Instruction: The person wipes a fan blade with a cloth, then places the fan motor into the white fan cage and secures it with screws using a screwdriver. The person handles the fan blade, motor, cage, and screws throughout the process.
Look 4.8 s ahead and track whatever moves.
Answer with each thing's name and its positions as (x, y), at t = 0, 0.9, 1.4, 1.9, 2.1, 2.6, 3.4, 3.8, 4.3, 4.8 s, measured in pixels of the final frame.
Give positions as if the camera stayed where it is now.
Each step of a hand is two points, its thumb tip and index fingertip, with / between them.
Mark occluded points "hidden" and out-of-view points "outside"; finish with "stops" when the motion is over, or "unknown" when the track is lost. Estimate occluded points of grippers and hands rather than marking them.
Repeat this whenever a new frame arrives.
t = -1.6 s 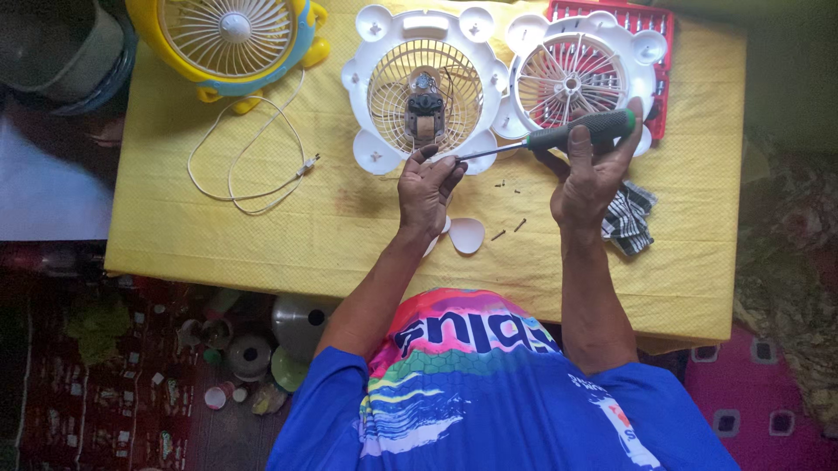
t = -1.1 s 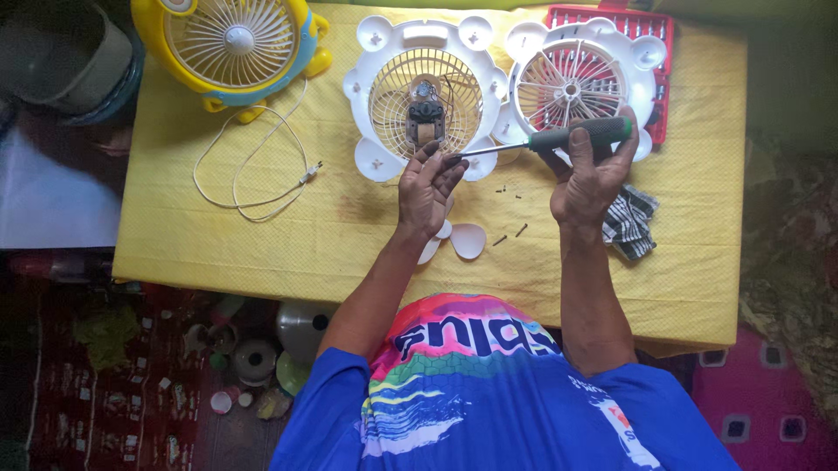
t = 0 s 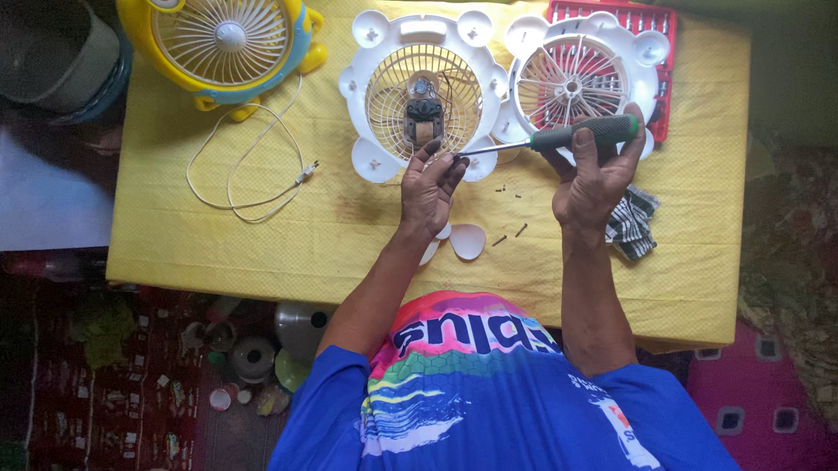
green and grey screwdriver: (558, 136) (559, 137) (556, 163) (526, 184) (516, 190) (504, 203) (517, 188) stops
left hand: (446, 158)/(437, 142) (441, 148)/(443, 138) (449, 168)/(447, 154) (457, 182)/(443, 164) (463, 186)/(449, 167) (458, 186)/(446, 171) (445, 150)/(439, 137) (393, 94)/(393, 75) (401, 91)/(408, 71) (408, 93)/(413, 70)
right hand: (582, 132)/(633, 107) (589, 133)/(631, 111) (568, 152)/(603, 121) (538, 169)/(568, 150) (525, 177)/(555, 156) (521, 188)/(531, 177) (459, 142)/(461, 135) (444, 80)/(447, 71) (437, 91)/(437, 82) (431, 98)/(434, 89)

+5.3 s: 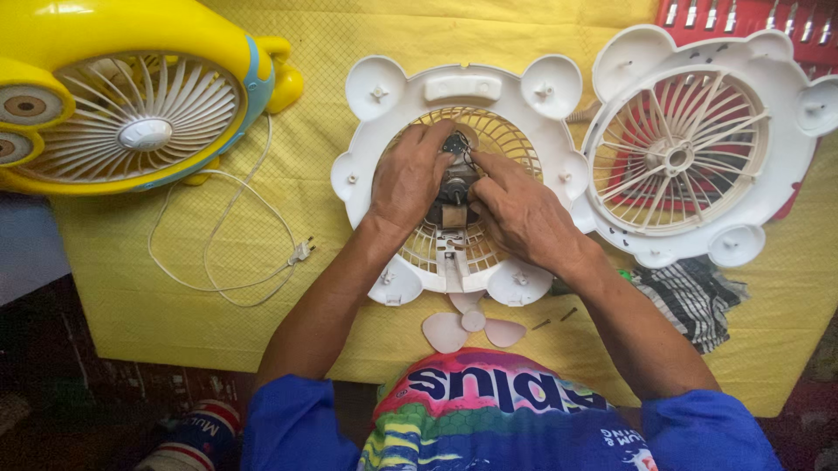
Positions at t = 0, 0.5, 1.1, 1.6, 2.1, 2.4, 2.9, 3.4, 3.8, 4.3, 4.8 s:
left hand: (449, 160)/(450, 125) (455, 164)/(456, 129) (453, 156)/(466, 132) (446, 154)/(466, 134) (447, 155)/(467, 133) (447, 153)/(468, 130) (460, 158)/(468, 132) (458, 161)/(475, 127) (460, 159)/(472, 127) (461, 157)/(475, 124) (463, 156)/(469, 129)
right hand: (479, 209)/(485, 193) (478, 210)/(480, 194) (481, 214)/(478, 201) (479, 214)/(476, 201) (501, 153)/(505, 151) (490, 148)/(491, 144) (487, 149)/(491, 150) (492, 151)/(495, 150) (492, 152)/(495, 151) (492, 155)/(495, 153) (489, 186)/(493, 176)

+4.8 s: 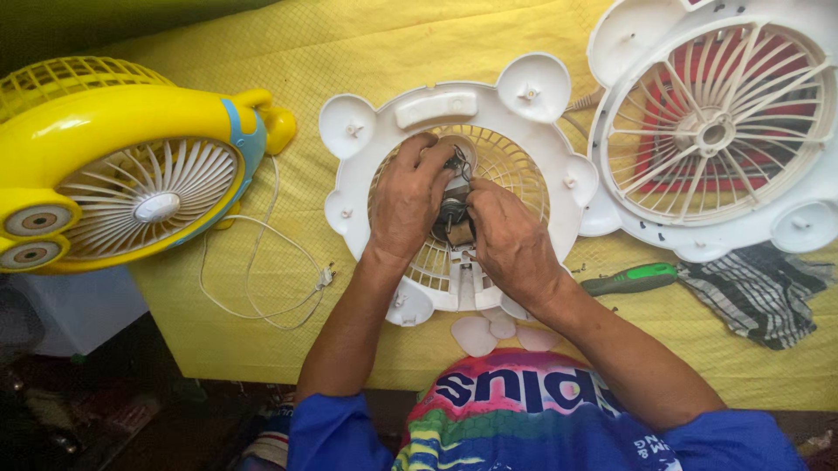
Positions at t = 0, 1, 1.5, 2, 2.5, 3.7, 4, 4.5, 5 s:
right hand: (474, 208)/(474, 199) (484, 190)/(484, 177) (465, 200)/(462, 188) (458, 211)/(451, 189) (459, 204)/(455, 183) (473, 165)/(473, 160) (472, 165)/(470, 157) (474, 160)/(475, 156) (481, 157)/(481, 151)

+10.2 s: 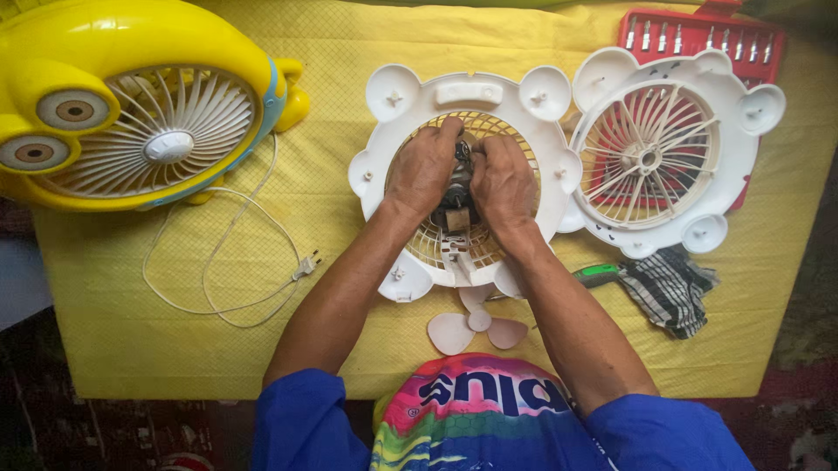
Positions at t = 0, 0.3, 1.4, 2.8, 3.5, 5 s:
right hand: (475, 155)/(479, 152) (475, 155)/(477, 151) (474, 151)/(476, 146) (474, 149)/(476, 144) (474, 147)/(476, 141) (569, 214)/(568, 200)

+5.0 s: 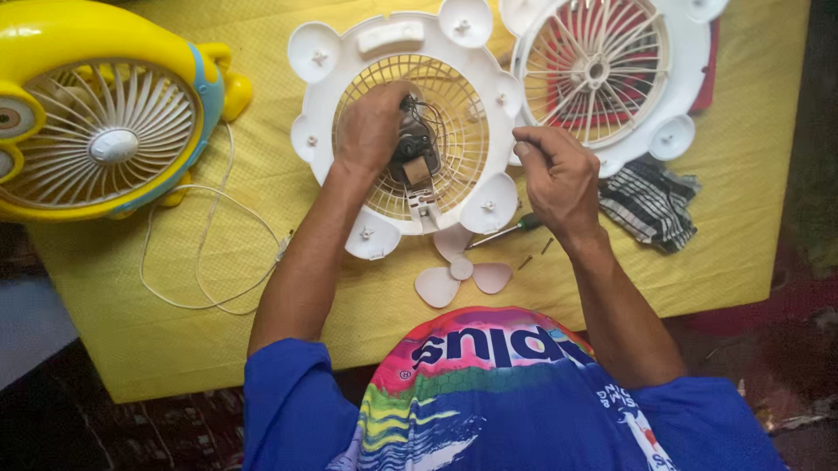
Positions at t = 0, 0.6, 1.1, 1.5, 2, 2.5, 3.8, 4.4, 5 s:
green and grey screwdriver: (526, 224) (526, 224) (524, 224) (533, 229) (572, 227) (544, 106) (495, 28) (491, 43) (476, 36)
left hand: (409, 112)/(414, 95) (423, 165)/(419, 143) (498, 232)/(506, 223) (516, 236)/(529, 219) (537, 248)/(538, 229) (403, 114)/(406, 97) (399, 77)/(395, 65) (402, 87)/(392, 66) (401, 96)/(397, 73)
right hand: (523, 146)/(519, 131) (567, 215)/(565, 201) (553, 235)/(546, 228) (556, 231)/(573, 212) (605, 234)/(695, 168) (554, 98)/(655, 32) (499, 45)/outside (488, 68)/(562, 5) (477, 63)/outside

